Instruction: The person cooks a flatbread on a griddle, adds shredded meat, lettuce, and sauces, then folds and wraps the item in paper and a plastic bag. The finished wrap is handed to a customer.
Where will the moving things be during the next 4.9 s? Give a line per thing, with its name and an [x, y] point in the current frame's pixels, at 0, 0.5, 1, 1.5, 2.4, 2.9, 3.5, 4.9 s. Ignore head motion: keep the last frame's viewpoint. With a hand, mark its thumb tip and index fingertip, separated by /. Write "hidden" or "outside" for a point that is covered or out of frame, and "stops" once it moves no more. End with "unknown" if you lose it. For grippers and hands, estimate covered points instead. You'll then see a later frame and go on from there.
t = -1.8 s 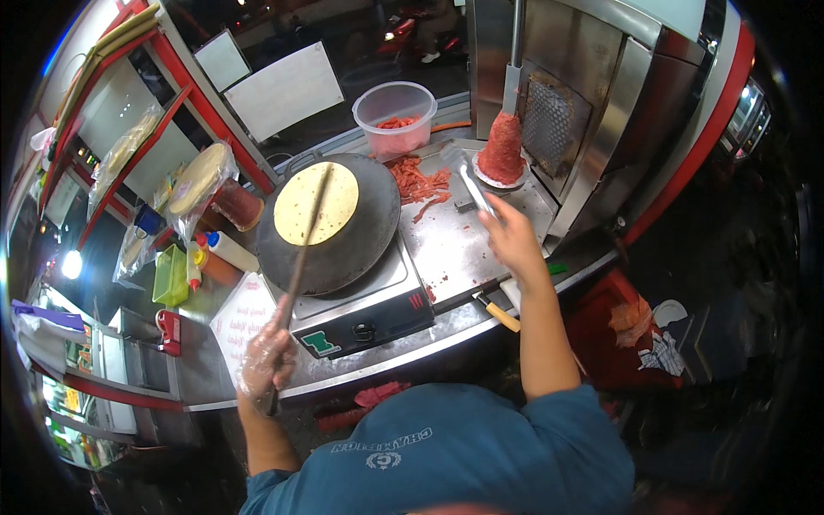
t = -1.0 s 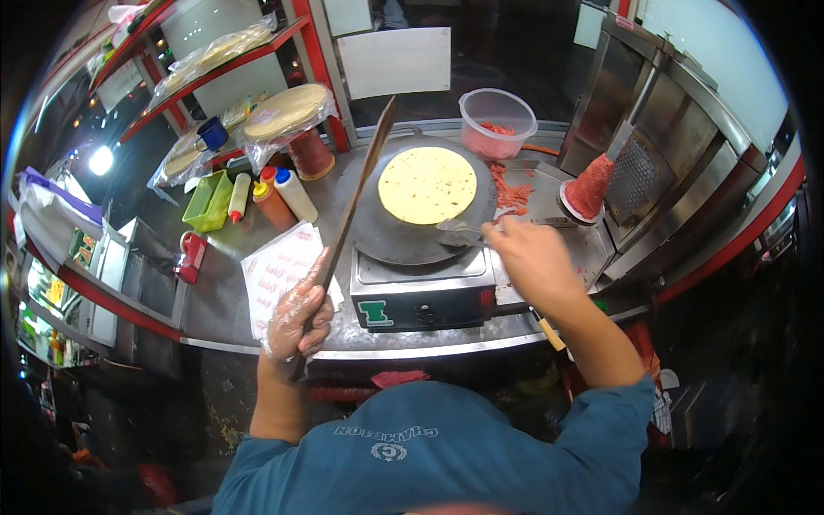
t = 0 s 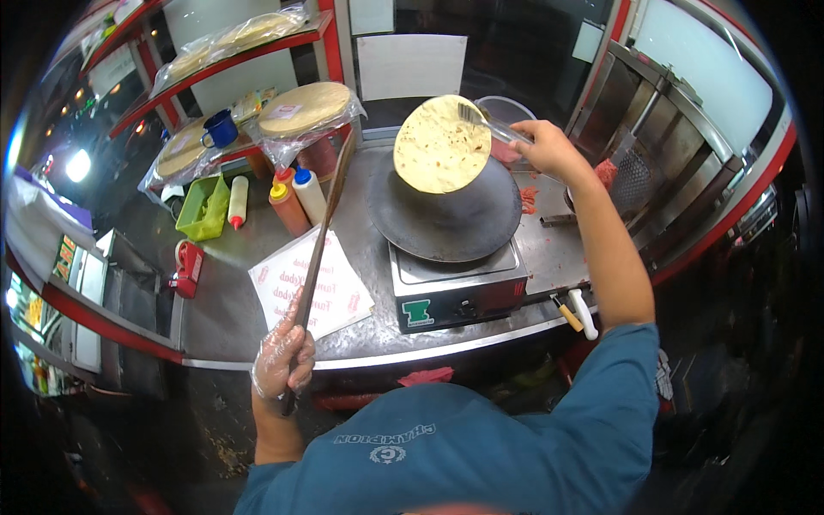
round flatbread: [442, 144] [436, 180] [436, 180] [436, 180] [458, 144] [430, 183] stops
long wooden spatula: [319, 251] [389, 269] [405, 255] [543, 261] [550, 257] stops
metal tongs: [496, 126] [523, 190] [603, 246] [593, 247] [515, 134] [495, 280] [456, 196] [390, 242]
left hand: [298, 330]/[300, 299] [356, 326]/[356, 289] [368, 327]/[357, 293] [549, 299]/[532, 271] [351, 403]/[347, 393] [328, 415]/[327, 409] [345, 427]/[347, 419] [338, 452]/[337, 446]
right hand: [508, 149]/[508, 137] [531, 219]/[534, 197] [602, 279]/[601, 264] [590, 285]/[592, 269] [513, 161]/[520, 146] [468, 307]/[490, 303] [478, 232]/[483, 210] [413, 283]/[411, 264]

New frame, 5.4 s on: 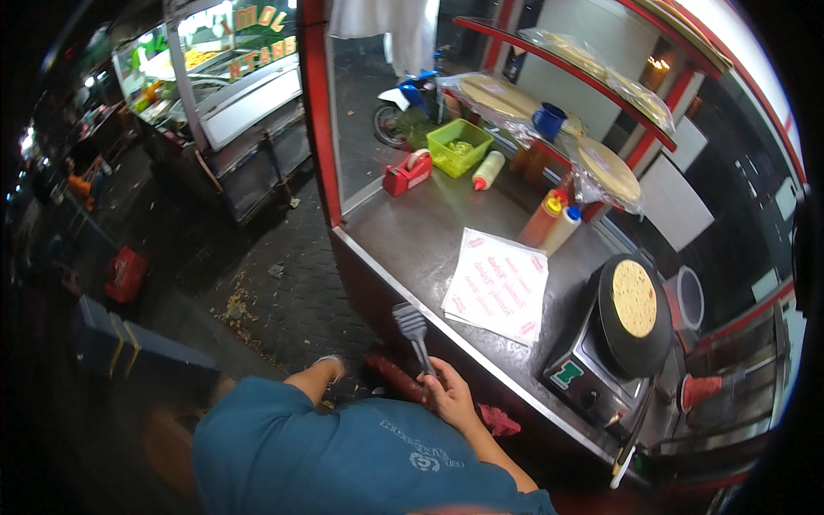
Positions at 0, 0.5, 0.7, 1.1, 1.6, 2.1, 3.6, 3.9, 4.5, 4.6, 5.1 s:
round flatbread: [633, 297] [633, 297] [637, 300] [628, 304] [653, 276] [589, 282] [501, 291] stops
metal tongs: [418, 344] [668, 352] [656, 332] [688, 341] [691, 292] [609, 296] [512, 330] [521, 328] [517, 315] [514, 329] [494, 331]
handful of shredded lettuce: hidden hidden hidden hidden hidden hidden hidden [482, 146] [490, 286] [488, 283] [491, 277]
left hand: [340, 380]/[341, 374] [343, 371]/[345, 370] [351, 360]/[353, 363] [355, 371]/[355, 377] [370, 362]/[370, 367] [476, 276]/[474, 268] [434, 135]/[435, 130] [479, 150]/[478, 144] [472, 287]/[494, 268] [471, 275]/[487, 263] [485, 263]/[491, 257]
right hand: [427, 378]/[426, 360] [665, 364]/[650, 376] [658, 339]/[652, 351] [692, 345]/[685, 351] [699, 321]/[694, 317] [614, 325]/[607, 336] [500, 353]/[512, 346] [510, 351]/[517, 348] [509, 344]/[524, 333] [510, 353]/[526, 343] [478, 360]/[496, 348]

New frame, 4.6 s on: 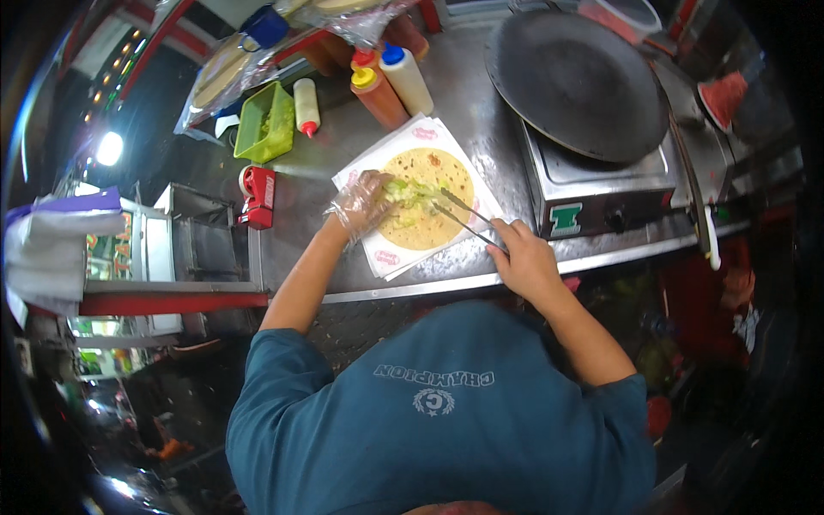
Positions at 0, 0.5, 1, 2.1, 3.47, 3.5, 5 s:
metal tongs: [470, 219] [440, 262] [472, 260] [488, 207] [652, 86] [652, 85] [449, 232]
portion of red shredded meat: hidden hidden hidden hidden [640, 81] [641, 81] [415, 214]
left hand: [391, 204]/[390, 179] [384, 188]/[386, 172] [399, 204]/[407, 191] [407, 173]/[410, 163] [381, 203]/[372, 186] [381, 204]/[371, 187] [425, 240]/[396, 185]
right hand: [490, 246]/[496, 219] [456, 300]/[465, 267] [485, 304]/[495, 273] [489, 244]/[502, 223] [652, 111]/[652, 103] [653, 109]/[652, 102] [481, 253]/[482, 233]

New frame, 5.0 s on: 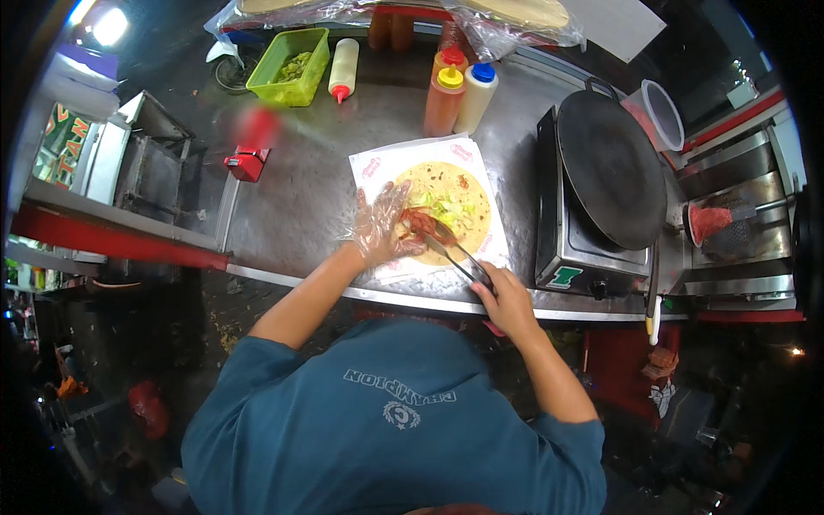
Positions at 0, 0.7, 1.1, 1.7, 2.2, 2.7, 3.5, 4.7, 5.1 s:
metal tongs: [453, 254] [581, 242] [642, 208] [629, 174] [681, 178] [489, 247] [628, 228] [674, 169] [473, 211]
portion of red shredded meat: [424, 225] [438, 227] [437, 223] [441, 233] stops
portion of red shredded meat: hidden hidden [645, 177] [638, 164] [673, 167] [444, 225] stops
left hand: [417, 251]/[408, 188] [422, 242]/[422, 233] [425, 240]/[425, 233] [390, 235]/[385, 224] [356, 238]/[346, 220] [407, 249]/[410, 231] [408, 221]/[405, 215] [369, 249]/[362, 232] [395, 249]/[388, 222]
right hand: [479, 283]/[485, 264] [599, 284]/[608, 255] [646, 218]/[640, 224] [627, 187]/[626, 181] [684, 206]/[682, 192] [507, 280]/[509, 253] [616, 273]/[630, 254] [682, 190]/[683, 179] [515, 249]/[502, 232]

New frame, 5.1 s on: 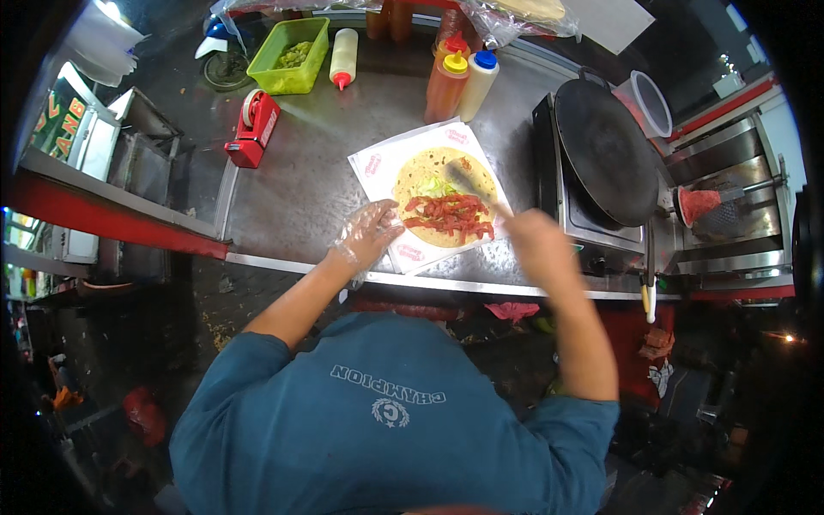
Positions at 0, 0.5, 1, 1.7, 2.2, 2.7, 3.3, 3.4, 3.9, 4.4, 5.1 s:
metal tongs: [476, 191] [500, 248] [667, 244] [627, 180] [635, 168] [539, 189] [652, 249] [643, 234] hidden hidden hidden
red sauce bottle with yellow cap: [447, 88] [447, 88] [447, 88] [447, 88] [447, 88] [447, 88] [447, 88] [447, 88] [500, 206] [494, 165] [324, 97]
orange sauce bottle with red cap: [452, 51] [452, 51] [452, 51] [452, 51] [452, 51] [452, 51] [452, 51] [452, 51] [452, 51] [452, 51] [445, 78]
left hand: [398, 232]/[391, 206] [419, 202]/[416, 196] [400, 222]/[399, 212] [415, 224]/[411, 222] [430, 232]/[424, 223] [385, 223]/[378, 201] [410, 195]/[397, 181] [422, 165]/[400, 147] [485, 229]/[508, 176] [448, 293]/[458, 282] [349, 99]/[308, 72]
right hand: [519, 225]/[505, 210] [507, 282]/[516, 262] [659, 263]/[661, 257] [626, 201]/[620, 197] [629, 183]/[629, 185] [554, 215]/[553, 195] [650, 251]/[660, 245] [648, 249]/[660, 241] [552, 206]/[510, 184] [473, 163]/[488, 149] [430, 106]/[449, 94]

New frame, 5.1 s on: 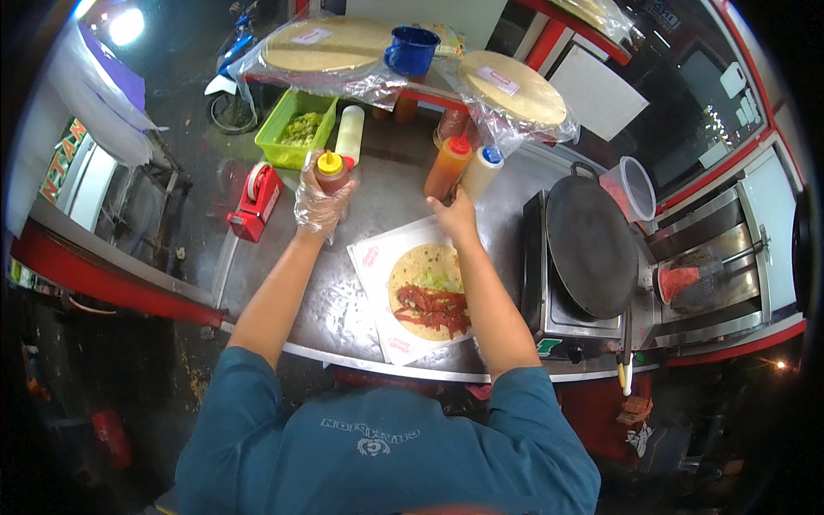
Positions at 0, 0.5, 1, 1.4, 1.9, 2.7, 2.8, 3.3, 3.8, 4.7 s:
orange sauce bottle with red cap: [448, 169] [449, 246] [532, 289] [522, 306] [499, 282] [502, 272] [416, 336] [309, 193] stops
white sauce bottle with red cap: [349, 134] [349, 134] [349, 134] [349, 134] [349, 134] [349, 134] [349, 134] [347, 128] [452, 213] [546, 274]
left hand: [355, 185]/[319, 151] [445, 306]/[468, 277] [368, 248]/[357, 239] [363, 352]/[365, 335] [360, 390]/[366, 377] [400, 322]/[428, 331] [388, 296]/[418, 304] [336, 214]/[299, 183] [333, 384]/[346, 370] [321, 387]/[320, 380]
right hand: [431, 195]/[450, 184] [449, 259]/[455, 227] [519, 281]/[544, 266] [522, 288]/[546, 271] [481, 274]/[510, 251] [472, 274]/[486, 252] [421, 339]/[427, 287] [344, 141]/[362, 113] [478, 195]/[453, 194] [527, 277]/[544, 261]

